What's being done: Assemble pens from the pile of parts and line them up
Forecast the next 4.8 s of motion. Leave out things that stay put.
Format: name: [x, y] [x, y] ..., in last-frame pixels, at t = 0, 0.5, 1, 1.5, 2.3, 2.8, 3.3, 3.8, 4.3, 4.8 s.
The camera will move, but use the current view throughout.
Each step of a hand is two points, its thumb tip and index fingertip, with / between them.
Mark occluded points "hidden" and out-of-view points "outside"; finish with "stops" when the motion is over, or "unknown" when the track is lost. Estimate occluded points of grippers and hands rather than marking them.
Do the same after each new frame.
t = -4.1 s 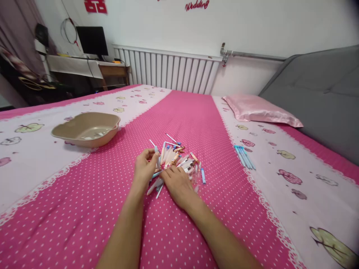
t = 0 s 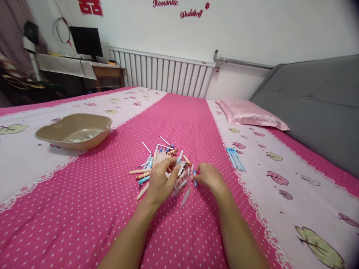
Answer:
pale blue pen barrel: [178, 162] [178, 163] [183, 166] [184, 166] [183, 167] [183, 166] [183, 167] [182, 168] [179, 181] [179, 183]
white pen refill: [181, 154] [181, 154] [187, 159] hidden hidden hidden hidden hidden hidden hidden
blue pen cap: [195, 178] [196, 162] [201, 145] [196, 148] [191, 152] [189, 153] [189, 154] [189, 153] [190, 156] [191, 157]
left hand: [179, 166]/[180, 164] [179, 166]/[181, 163] [183, 170]/[185, 167] [184, 171]/[186, 168] [183, 171]/[186, 168] [183, 171]/[185, 167] [183, 171]/[185, 167] [183, 170]/[187, 167] [184, 171]/[187, 178] [185, 171]/[187, 178]
right hand: [194, 177]/[197, 174] [195, 168]/[196, 159] [198, 149]/[201, 139] [192, 153]/[195, 143] [188, 158]/[188, 146] [187, 160]/[186, 148] [186, 159]/[186, 150] [184, 162]/[183, 149] [187, 164]/[181, 150] [188, 165]/[182, 150]

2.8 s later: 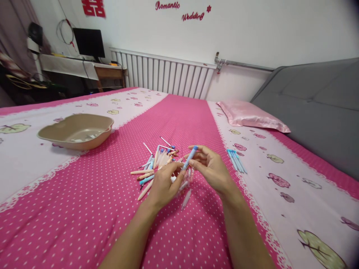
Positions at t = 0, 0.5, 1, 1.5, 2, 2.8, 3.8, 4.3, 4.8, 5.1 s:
pale blue pen barrel: [185, 167] [184, 168] [184, 169] [181, 182] [181, 184] [182, 187] stops
left hand: [185, 172]/[187, 168] [185, 172]/[187, 169] [184, 171]/[188, 168] [186, 172]/[189, 179] [187, 173]/[189, 179] [187, 176]/[190, 177] [185, 173]/[190, 176] [187, 173]/[191, 175] [187, 174]/[193, 167] [191, 180]/[185, 177]
right hand: [189, 161]/[188, 149] [188, 161]/[188, 151] [186, 163]/[185, 150] [189, 165]/[183, 151] [190, 166]/[184, 152] [187, 169]/[184, 154] [185, 165]/[184, 152] [183, 165]/[181, 152] [184, 166]/[182, 153] [181, 169]/[182, 154]

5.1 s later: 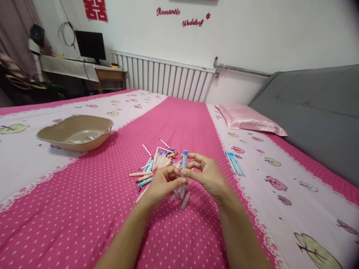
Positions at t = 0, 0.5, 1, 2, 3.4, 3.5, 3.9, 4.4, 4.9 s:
pale blue pen barrel: [183, 188] [181, 190] [183, 192] [191, 174] [195, 172] stops
blue pen cap: [185, 160] [185, 160] [186, 162] [201, 152] [204, 152] stops
left hand: [189, 182]/[184, 180] [186, 181]/[188, 181] [187, 183]/[193, 179] [169, 166]/[166, 158] [177, 165]/[177, 157] [172, 158]/[171, 151] [169, 159]/[167, 155] stops
right hand: [180, 171]/[181, 156] [182, 172]/[177, 158] [181, 174]/[177, 160] [194, 158]/[194, 147] [196, 158]/[196, 147] [197, 158]/[197, 146] [194, 158]/[194, 147] [197, 157]/[196, 146] [197, 157]/[196, 146]

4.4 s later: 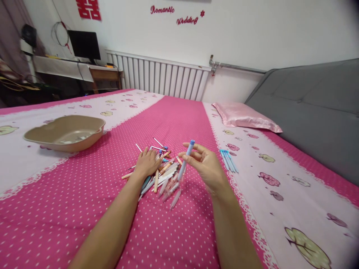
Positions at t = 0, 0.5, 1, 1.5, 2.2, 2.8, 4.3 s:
pale blue pen barrel: [182, 170] [183, 170] [183, 169] [181, 169] [176, 178] [177, 177] [185, 167]
blue pen cap: [190, 149] [191, 148] [190, 148] [188, 149] [178, 153] [180, 152] [194, 146]
small blue pen topper: hidden hidden hidden [158, 140] [180, 137] [183, 137] [199, 135]
left hand: [161, 158]/[158, 153] [161, 158]/[159, 155] [161, 158]/[158, 158] [161, 144]/[162, 140] [159, 134]/[181, 136] [162, 135]/[184, 138] [189, 160]/[192, 169]
right hand: [182, 155]/[183, 144] [182, 155]/[183, 144] [181, 155]/[183, 145] [179, 155]/[181, 147] [172, 162]/[174, 156] [174, 160]/[175, 153] [187, 152]/[190, 147]

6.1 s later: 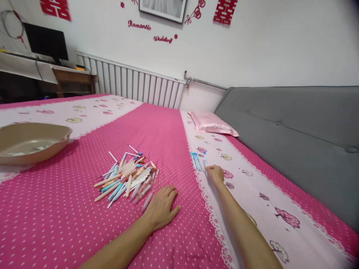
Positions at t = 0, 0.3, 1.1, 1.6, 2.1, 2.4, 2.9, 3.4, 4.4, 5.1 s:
small blue pen topper: [205, 153] [202, 154] [198, 154] stops
left hand: [180, 207]/[179, 194] [180, 205]/[179, 194] [179, 203]/[180, 193] [179, 204]/[179, 194] [178, 206]/[178, 197] [170, 233]/[172, 214] outside/[138, 231] [62, 232]/[63, 207] unknown
right hand: [206, 167]/[208, 170] [205, 165]/[208, 168] [202, 162]/[205, 165] [204, 164]/[206, 167] [229, 212]/[231, 207] [243, 241]/[247, 229] [249, 247]/[254, 241] stops

